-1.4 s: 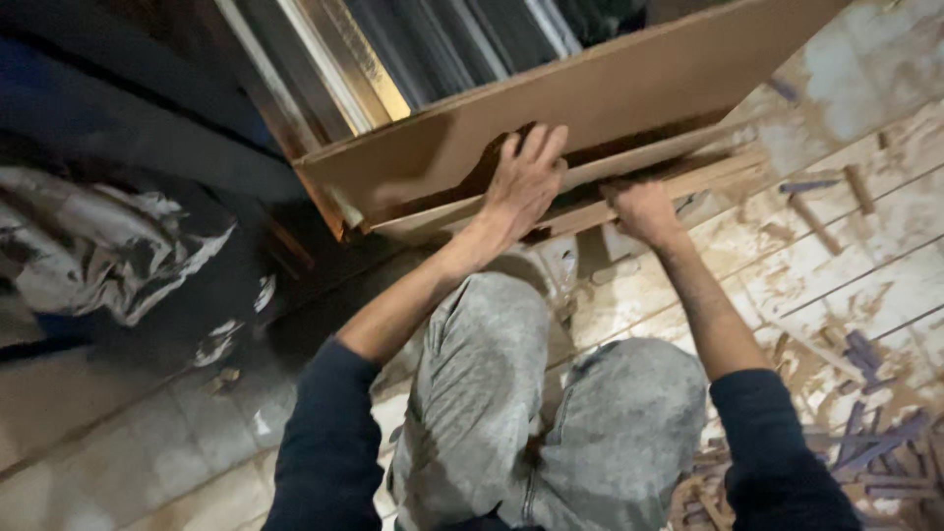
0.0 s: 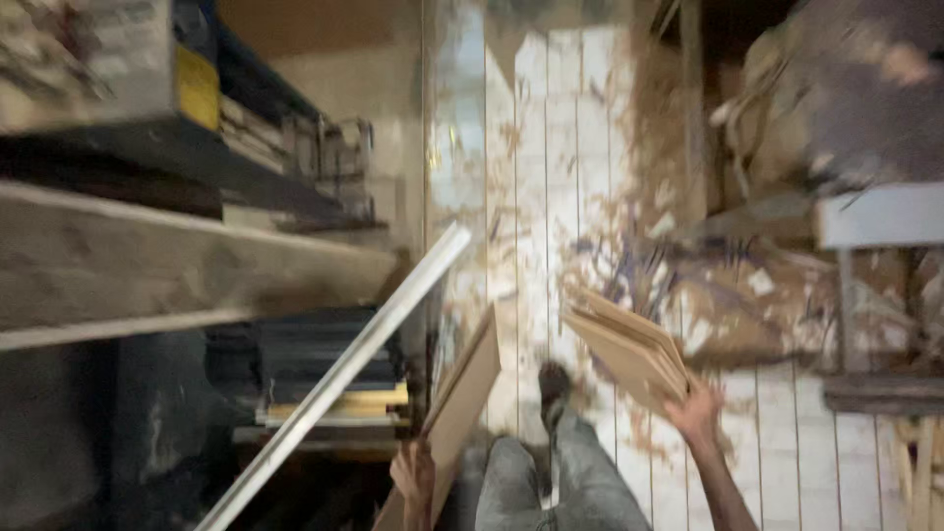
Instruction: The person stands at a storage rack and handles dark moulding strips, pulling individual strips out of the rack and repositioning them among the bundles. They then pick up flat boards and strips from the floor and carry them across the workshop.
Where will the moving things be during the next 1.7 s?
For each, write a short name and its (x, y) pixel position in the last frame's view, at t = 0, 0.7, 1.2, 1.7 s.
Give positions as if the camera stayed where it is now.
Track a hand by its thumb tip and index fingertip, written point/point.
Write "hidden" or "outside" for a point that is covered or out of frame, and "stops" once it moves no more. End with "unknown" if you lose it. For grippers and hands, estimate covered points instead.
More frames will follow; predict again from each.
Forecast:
large brown boards: (447, 428) (507, 259) (500, 142) (439, 7)
stack of small brown boards: (625, 351) (678, 169) (676, 6) outside
left hand: (422, 434)/(423, 440) (489, 274)/(489, 275) (488, 154)/(484, 156) (420, 10)/(422, 15)
right hand: (650, 388)/(669, 364) (705, 202)/(727, 179) (698, 34)/(729, 21) outside

